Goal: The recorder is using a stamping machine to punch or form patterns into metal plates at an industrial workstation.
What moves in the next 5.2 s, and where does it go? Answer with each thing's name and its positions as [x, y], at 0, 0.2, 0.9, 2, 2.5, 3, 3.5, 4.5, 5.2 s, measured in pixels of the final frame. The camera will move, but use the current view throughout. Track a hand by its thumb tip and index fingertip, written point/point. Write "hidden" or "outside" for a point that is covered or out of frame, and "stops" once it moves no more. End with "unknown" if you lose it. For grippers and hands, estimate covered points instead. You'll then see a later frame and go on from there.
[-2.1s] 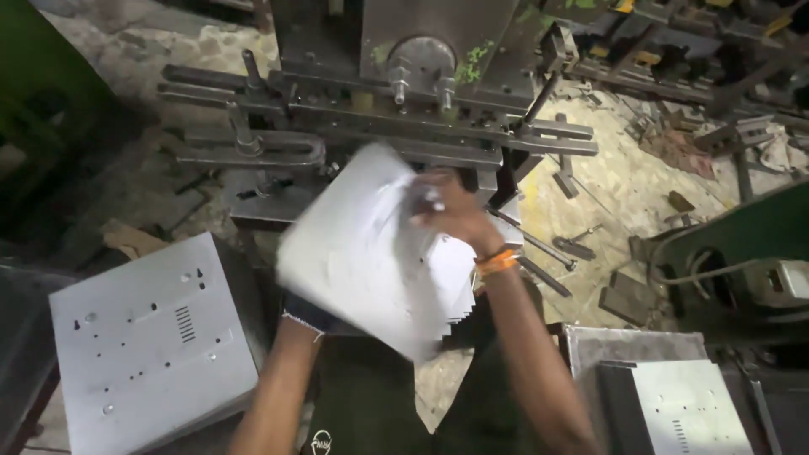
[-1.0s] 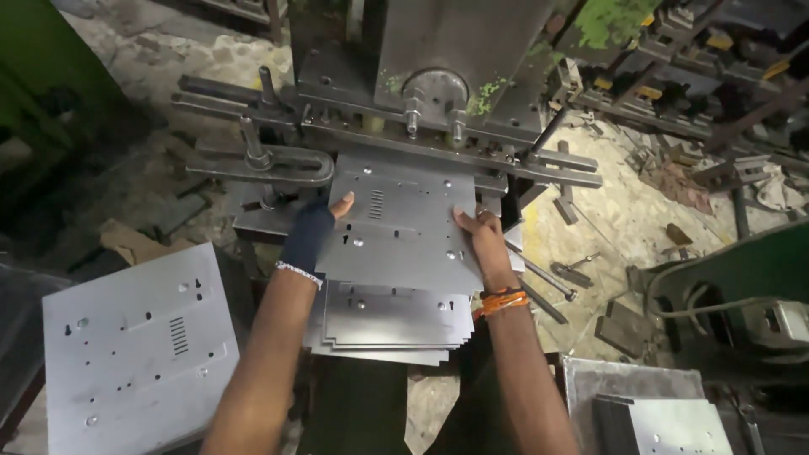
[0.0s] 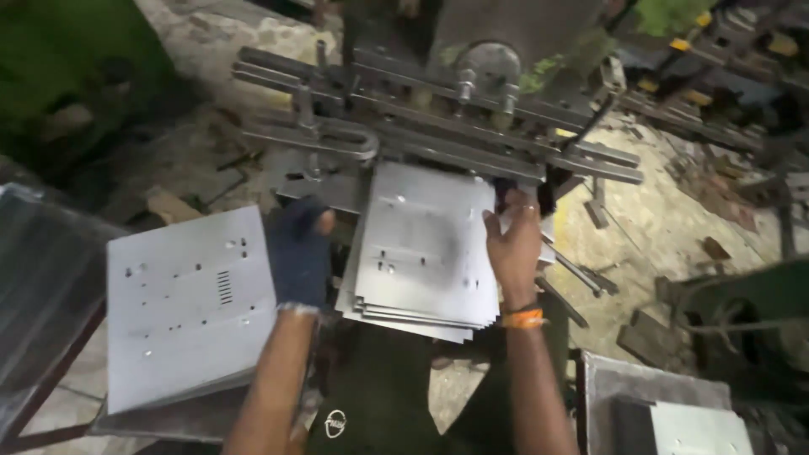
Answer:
perforated square metal plate: [427, 240] [425, 268] [425, 268] [425, 268] [425, 268] [425, 268] [425, 268] [425, 268] hidden
perforated square metal plate: [192, 303] [192, 303] [188, 282] [433, 206] [435, 201] [412, 271] [433, 256] [438, 206] [412, 273]
left hand: [329, 217]/[323, 212] [173, 286]/[150, 274] [140, 302]/[131, 325] [377, 190]/[378, 185] [376, 185]/[377, 181] [356, 242]/[368, 228] [389, 258]/[399, 248] [388, 169]/[372, 162] [197, 275]/[181, 260]
right hand: [483, 215]/[499, 198] [318, 279]/[327, 256] [243, 305]/[252, 274] [484, 203]/[493, 215] [482, 200]/[488, 210] [431, 236]/[424, 193] [467, 248]/[490, 235] [491, 203]/[491, 199] [363, 265]/[365, 250]

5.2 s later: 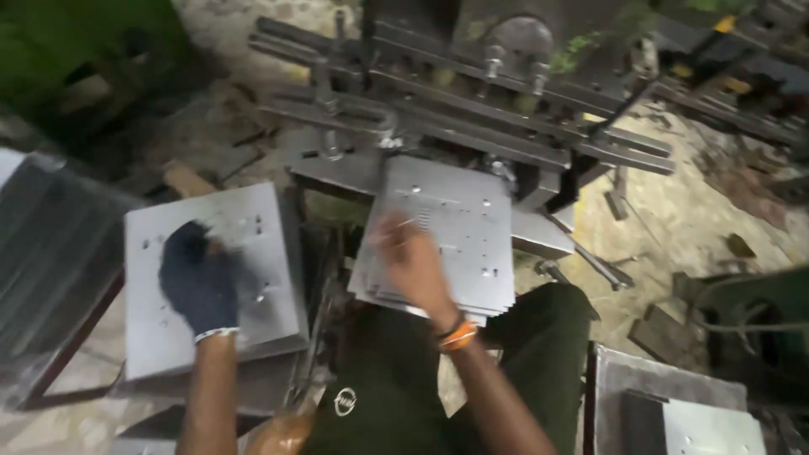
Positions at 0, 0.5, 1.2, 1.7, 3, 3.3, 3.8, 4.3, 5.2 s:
perforated square metal plate: [212, 278] [189, 269] [432, 223] [461, 184] [454, 253] [460, 234] [463, 186] [464, 185] [439, 242]
left hand: [216, 243]/[200, 227] [152, 284]/[137, 310] [376, 243]/[369, 204] [405, 173]/[400, 175] [349, 204]/[410, 223] [406, 242]/[417, 228] [406, 160]/[398, 161] [404, 156]/[406, 157] [151, 288]/[123, 283]
right hand: [381, 240]/[383, 225] [227, 309]/[237, 275] [483, 241]/[490, 222] [512, 195]/[514, 207] [427, 239]/[433, 177] [495, 232]/[530, 206] [518, 195]/[515, 193] [513, 193]/[514, 189] [289, 287]/[314, 255]

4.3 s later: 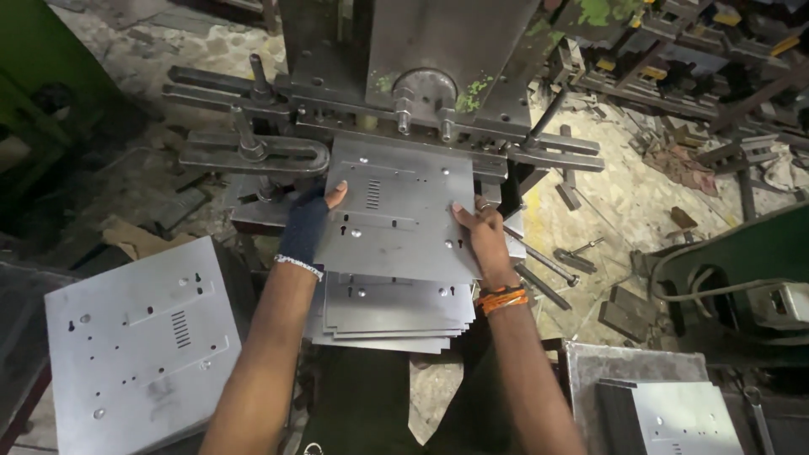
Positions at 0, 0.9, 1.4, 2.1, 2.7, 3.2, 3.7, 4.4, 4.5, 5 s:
perforated square metal plate: [398, 212] [366, 286] stops
perforated square metal plate: [144, 348] [150, 337] [117, 342] [402, 226] [398, 211] [397, 207] [368, 304] [398, 277] [397, 275] [407, 211]
left hand: [342, 187]/[347, 186] [86, 372]/[53, 373] [73, 376]/[74, 406] [352, 252]/[346, 216] [342, 204]/[338, 204] [336, 199]/[338, 190] [299, 258]/[334, 251] [361, 275]/[361, 254] [361, 279]/[358, 253] [367, 195]/[354, 188]
right hand: [456, 207]/[458, 201] [241, 342]/[266, 302] [171, 370]/[181, 332] [462, 239]/[459, 229] [456, 209]/[465, 221] [443, 205]/[454, 201] [375, 256]/[369, 198] [463, 273]/[485, 255] [463, 272]/[481, 253] [469, 206]/[463, 203]

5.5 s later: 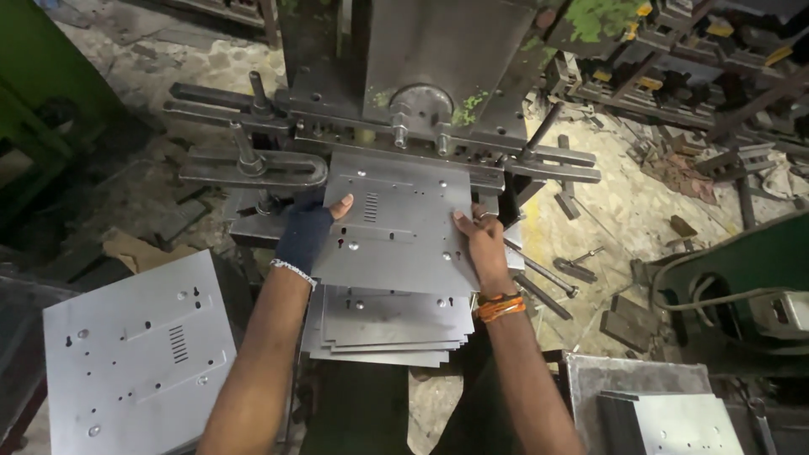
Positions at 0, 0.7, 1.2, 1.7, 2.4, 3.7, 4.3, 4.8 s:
perforated square metal plate: [396, 225] [376, 315] stops
perforated square metal plate: [142, 361] [142, 361] [128, 353] [280, 304] [392, 226] [407, 247] [391, 224] [388, 226]
left hand: [352, 201]/[335, 185] [176, 295]/[154, 280] [77, 383]/[76, 413] [215, 347]/[198, 309] [342, 220]/[338, 210] [353, 253]/[360, 252] [337, 208]/[337, 208] [336, 213]/[342, 220]
right hand: [460, 214]/[463, 209] [327, 286]/[326, 259] [167, 381]/[206, 326] [362, 324]/[367, 289] [445, 216]/[449, 226] [465, 239]/[481, 232] [447, 207]/[446, 209] [444, 213]/[455, 212]

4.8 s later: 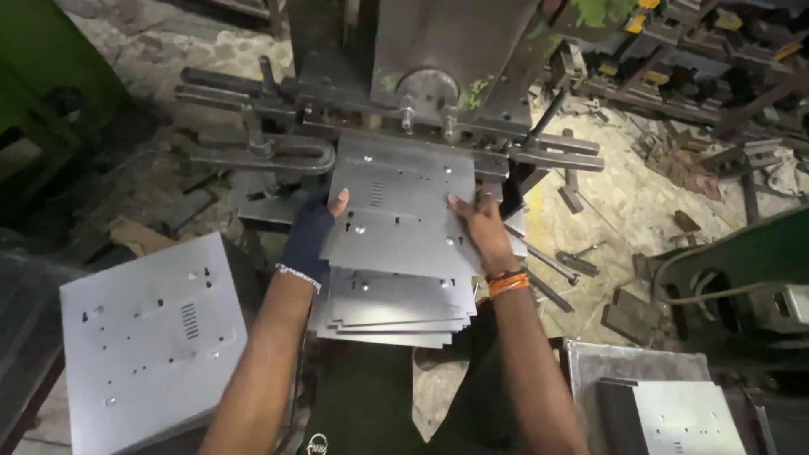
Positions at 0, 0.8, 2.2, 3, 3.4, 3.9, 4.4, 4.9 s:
perforated square metal plate: [403, 209] [400, 288] [400, 288] [400, 288] [400, 288] [400, 288] [400, 288] hidden
perforated square metal plate: [154, 339] [155, 337] [404, 212] [400, 283] [416, 237] [404, 213] [405, 209] [401, 251]
left hand: [349, 198]/[355, 205] [84, 365]/[92, 394] [351, 202]/[351, 195] [322, 245]/[372, 247] [371, 240]/[382, 240] [355, 184]/[341, 195] [353, 181]/[354, 183] [239, 264]/[228, 252]
right hand: [455, 199]/[466, 200] [196, 353]/[254, 306] [457, 204]/[456, 200] [383, 262]/[380, 205] [463, 233]/[489, 223] [461, 198]/[466, 206] [459, 198]/[468, 195] [385, 242]/[391, 214]

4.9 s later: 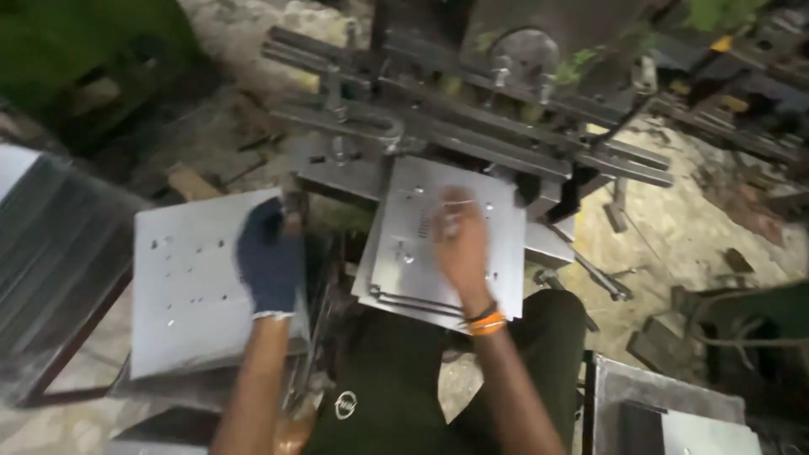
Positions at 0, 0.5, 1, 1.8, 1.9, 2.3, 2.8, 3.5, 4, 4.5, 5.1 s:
perforated square metal plate: [215, 281] [204, 278] [208, 272] [440, 238] [456, 215] [455, 198] [454, 213] [461, 235] [450, 201] [450, 196] [447, 246]
left hand: [289, 220]/[281, 207] [142, 292]/[140, 323] [161, 280]/[134, 310] [389, 246]/[386, 215] [413, 209]/[406, 187] [409, 174]/[404, 166] [394, 197]/[404, 202] [417, 222]/[422, 222] [406, 167]/[393, 160] [405, 161]/[396, 160] [252, 235]/[247, 223]
right hand: [433, 221]/[443, 194] [232, 313]/[261, 287] [242, 304]/[261, 276] [494, 250]/[494, 237] [512, 229]/[509, 230] [508, 200]/[519, 221] [487, 212]/[505, 214] [520, 230]/[543, 215] [514, 204]/[515, 199] [510, 200]/[505, 195] [402, 237]/[396, 217]

